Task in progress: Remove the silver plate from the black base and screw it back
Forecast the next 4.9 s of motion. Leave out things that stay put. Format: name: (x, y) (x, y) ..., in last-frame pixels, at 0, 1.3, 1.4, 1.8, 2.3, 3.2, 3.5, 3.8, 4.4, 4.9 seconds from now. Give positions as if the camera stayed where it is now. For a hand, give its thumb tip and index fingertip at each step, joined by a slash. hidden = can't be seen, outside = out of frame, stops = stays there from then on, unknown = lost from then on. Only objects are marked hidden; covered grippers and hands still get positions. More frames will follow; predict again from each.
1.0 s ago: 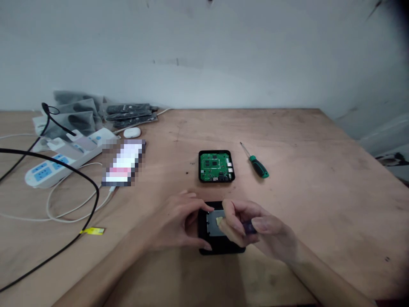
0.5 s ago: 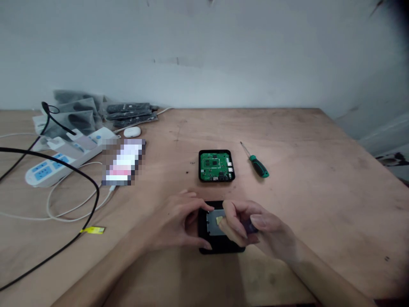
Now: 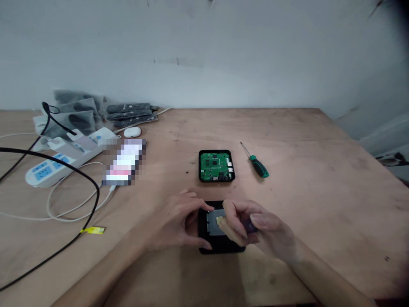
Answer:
right hand: (254, 223)/(244, 233) (254, 224)/(244, 234) (255, 225)/(243, 233) (253, 219)/(246, 231) (257, 212)/(250, 232) (255, 218)/(247, 221) (249, 202)/(252, 237) (256, 207)/(249, 229) (250, 204)/(254, 243) (256, 219)/(248, 230)

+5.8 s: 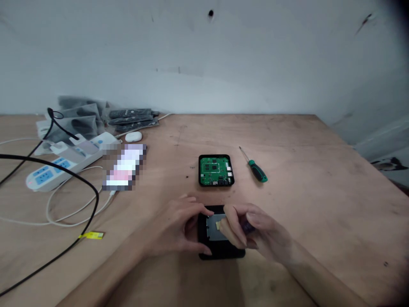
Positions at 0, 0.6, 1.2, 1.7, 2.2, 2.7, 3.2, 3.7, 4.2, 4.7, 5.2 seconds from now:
purple-handled screwdriver: (247, 226) (246, 223) (245, 215) (244, 212) (255, 198) (258, 205) stops
small black screw: hidden hidden hidden hidden hidden hidden (217, 225) (210, 210) (193, 187) (183, 170) (183, 174)
left hand: (212, 257)/(213, 218) (212, 259)/(214, 219) (215, 259)/(214, 218) (212, 259)/(214, 217) (214, 256)/(216, 213) (215, 236)/(217, 220) (215, 230)/(216, 226) (205, 212)/(208, 210) (190, 188)/(190, 186) (182, 170)/(182, 170) (181, 175)/(183, 170)
right hand: (248, 220)/(245, 241) (254, 227)/(242, 224) (249, 196)/(241, 229) (247, 195)/(245, 228) (269, 177)/(261, 218) (267, 182)/(266, 224) (267, 183)/(264, 223) (266, 182)/(267, 221) (263, 187)/(270, 221) stops

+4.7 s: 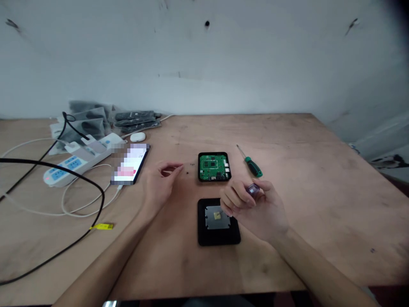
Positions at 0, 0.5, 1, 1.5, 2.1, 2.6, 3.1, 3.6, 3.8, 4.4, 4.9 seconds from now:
purple-handled screwdriver: (252, 191) (251, 193) (251, 194) (251, 193) (252, 192) (253, 190) (257, 183) (259, 180) (258, 178) (225, 183) (225, 184)
left hand: (183, 166)/(183, 166) (182, 170)/(184, 166) (184, 171)/(186, 168) (184, 172)/(187, 167) (185, 173)/(187, 164) (184, 171)/(184, 163) (218, 240)/(221, 206) (210, 223)/(220, 208) (205, 212)/(222, 212) (219, 234)/(216, 206) (217, 229)/(211, 204)
right hand: (252, 178)/(258, 206) (252, 178)/(257, 208) (252, 178)/(256, 207) (253, 178)/(256, 208) (252, 178)/(256, 206) (253, 175)/(257, 203) (259, 169)/(260, 195) (263, 166)/(265, 192) (264, 161)/(263, 191) (224, 167)/(223, 195) (225, 169)/(224, 197)

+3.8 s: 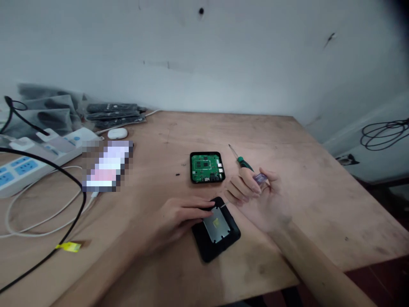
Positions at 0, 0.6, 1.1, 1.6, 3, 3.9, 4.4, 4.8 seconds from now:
purple-handled screwdriver: (257, 180) (225, 186) (224, 188) (222, 192) (229, 193) (233, 187) (230, 192) (232, 192)
left hand: (199, 218)/(218, 216) (215, 240)/(211, 211) (212, 234)/(205, 209) (212, 235)/(204, 210) (212, 235)/(198, 213) (213, 235)/(199, 217) stops
right hand: (263, 163)/(262, 194) (224, 170)/(222, 200) (224, 172)/(223, 202) (223, 175)/(217, 206) (227, 172)/(232, 207) (239, 165)/(236, 203) (233, 180)/(228, 195) (243, 166)/(235, 208)

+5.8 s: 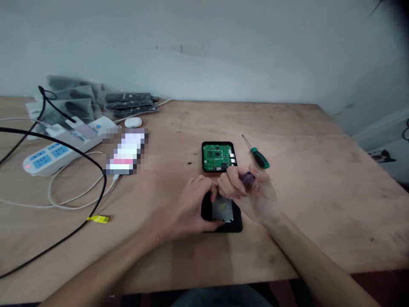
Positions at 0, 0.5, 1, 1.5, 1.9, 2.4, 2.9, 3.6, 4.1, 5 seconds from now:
purple-handled screwdriver: (247, 180) (247, 179) (244, 180) (245, 180) (245, 180) (244, 180) (244, 180) (243, 181) (243, 181) (228, 183)
left hand: (225, 222)/(212, 202) (226, 223)/(211, 203) (224, 221)/(211, 203) (225, 222)/(212, 204) (225, 222)/(212, 203) (226, 222)/(212, 204) (226, 222)/(213, 205) (226, 222)/(212, 206) (226, 223)/(213, 206) (222, 222)/(206, 214)
right hand: (250, 162)/(247, 194) (261, 154)/(249, 195) (253, 172)/(241, 186) (253, 172)/(241, 185) (252, 172)/(241, 187) (253, 171)/(241, 186) (253, 170)/(241, 186) (252, 170)/(241, 187) (251, 173)/(240, 186) (224, 169)/(220, 189)

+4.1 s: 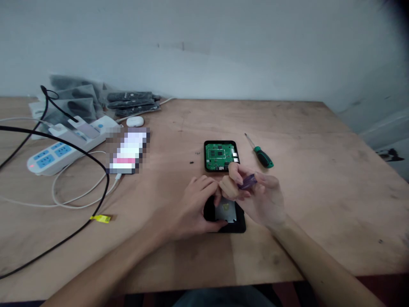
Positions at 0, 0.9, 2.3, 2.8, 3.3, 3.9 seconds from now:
purple-handled screwdriver: (247, 182) (232, 183) (237, 175) (238, 174) (238, 180) (243, 177)
left hand: (230, 223)/(215, 206) (225, 223)/(209, 214) stops
right hand: (256, 173)/(244, 186) (228, 169)/(223, 189) (234, 164)/(236, 188) (237, 160)/(238, 186) (238, 168)/(236, 187) (247, 169)/(241, 188)

